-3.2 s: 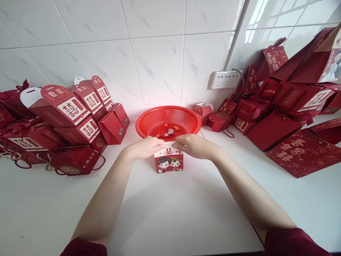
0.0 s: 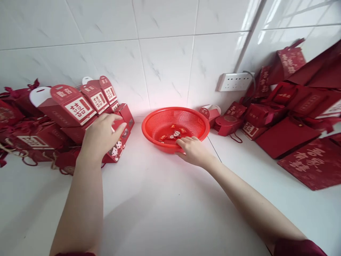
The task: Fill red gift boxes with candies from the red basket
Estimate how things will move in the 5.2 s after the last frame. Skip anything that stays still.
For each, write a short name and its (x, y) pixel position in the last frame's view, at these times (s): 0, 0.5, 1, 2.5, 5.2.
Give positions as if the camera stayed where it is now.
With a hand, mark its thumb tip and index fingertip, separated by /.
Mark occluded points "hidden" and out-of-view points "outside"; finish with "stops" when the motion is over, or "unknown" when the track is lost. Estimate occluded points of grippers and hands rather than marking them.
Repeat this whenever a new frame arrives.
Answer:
red gift box with gold emblem and rope handles: (227, 126) (224, 121) (228, 123) (180, 170) (180, 178)
left hand: (127, 125)/(124, 121) (175, 145)/(171, 144) (176, 145)/(171, 143) (169, 170)/(170, 168) (172, 182)/(165, 190)
right hand: (177, 151)/(178, 148) (220, 126)/(220, 125) (222, 128)/(226, 122) (191, 155)/(186, 161) (189, 172)/(199, 180)

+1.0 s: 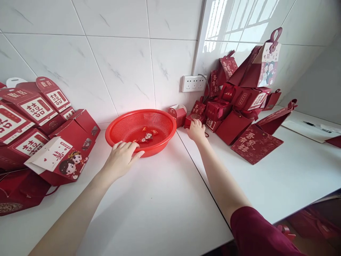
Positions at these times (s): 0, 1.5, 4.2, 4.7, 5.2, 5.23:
red gift box with gold emblem and rope handles: (192, 123) (143, 180) (145, 188) (143, 193) (145, 185) (144, 186)
left hand: (142, 153)/(139, 151) (132, 181)/(133, 180) (135, 194)/(128, 206) (132, 195)/(122, 205) (126, 182)/(131, 189) (125, 178)/(131, 185)
right hand: (188, 128)/(191, 123) (153, 162)/(148, 168) (156, 178)/(166, 183) (151, 180)/(147, 183) (160, 175)/(166, 179) (160, 175)/(167, 179)

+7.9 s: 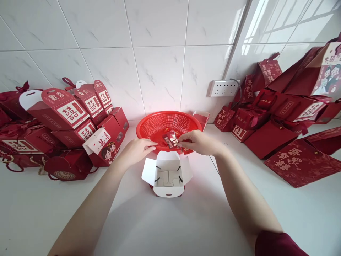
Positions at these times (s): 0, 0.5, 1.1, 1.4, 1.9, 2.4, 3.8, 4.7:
red gift box with gold emblem and rope handles: (168, 176) (168, 176) (168, 176) (168, 180) (171, 190) (168, 181) (171, 176) (170, 178)
handful of red wrapped candies: (172, 140) (168, 180) (168, 180) (168, 180) (168, 180) (168, 180) (168, 180) hidden
left hand: (154, 148)/(158, 146) (156, 149)/(160, 147) (165, 149)/(166, 150) (161, 165)/(162, 158) (156, 179)/(157, 180) (160, 161)/(151, 167) (152, 170)/(168, 167) (161, 171)/(166, 161)
right hand: (179, 144)/(182, 150) (182, 164)/(179, 167) (176, 153)/(167, 154) (176, 161)/(170, 161) (183, 167)/(178, 175) (175, 153)/(167, 162) (192, 168)/(189, 171) unknown

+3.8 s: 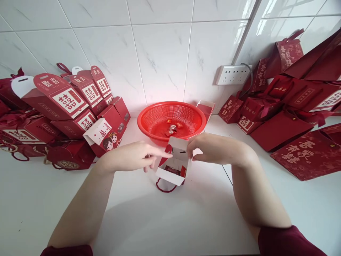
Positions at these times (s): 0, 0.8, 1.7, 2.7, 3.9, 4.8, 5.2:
red gift box with gold emblem and rope handles: (173, 166) (172, 167) (177, 173) stops
left hand: (153, 159)/(171, 157) (163, 161)/(168, 151) (178, 185)/(183, 160) (193, 176)/(186, 153) (172, 167)/(177, 154) (175, 166)/(175, 155) (173, 166)/(170, 157)

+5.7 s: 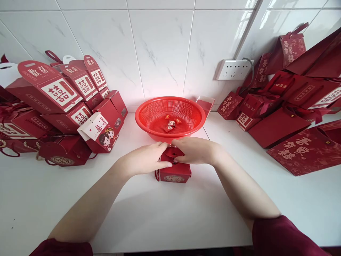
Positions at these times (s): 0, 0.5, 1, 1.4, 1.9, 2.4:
left hand: (171, 163)/(167, 156) (171, 164)/(168, 155) (171, 165)/(169, 156) (172, 182)/(177, 149) (175, 169)/(173, 154) (174, 170)/(172, 157)
right hand: (178, 158)/(181, 155) (177, 159)/(180, 156) (177, 164)/(179, 157) (175, 153)/(176, 148) (178, 157)/(176, 154) (175, 163)/(181, 159)

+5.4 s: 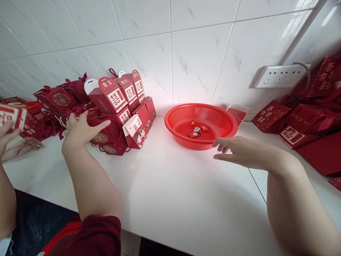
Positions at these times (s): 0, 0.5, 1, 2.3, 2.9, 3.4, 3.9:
red double-happiness gift box with rounded flaps: (238, 115) (238, 115) (238, 115) (240, 110) (320, 62) outside (263, 215)
red plastic basket: (200, 126) (200, 126) (200, 126) (200, 118) (200, 122) (204, 121) hidden
right hand: (217, 155)/(217, 153) (217, 155)/(219, 153) (242, 138)/(240, 135) (239, 110)/(248, 105) (323, 82)/outside unknown

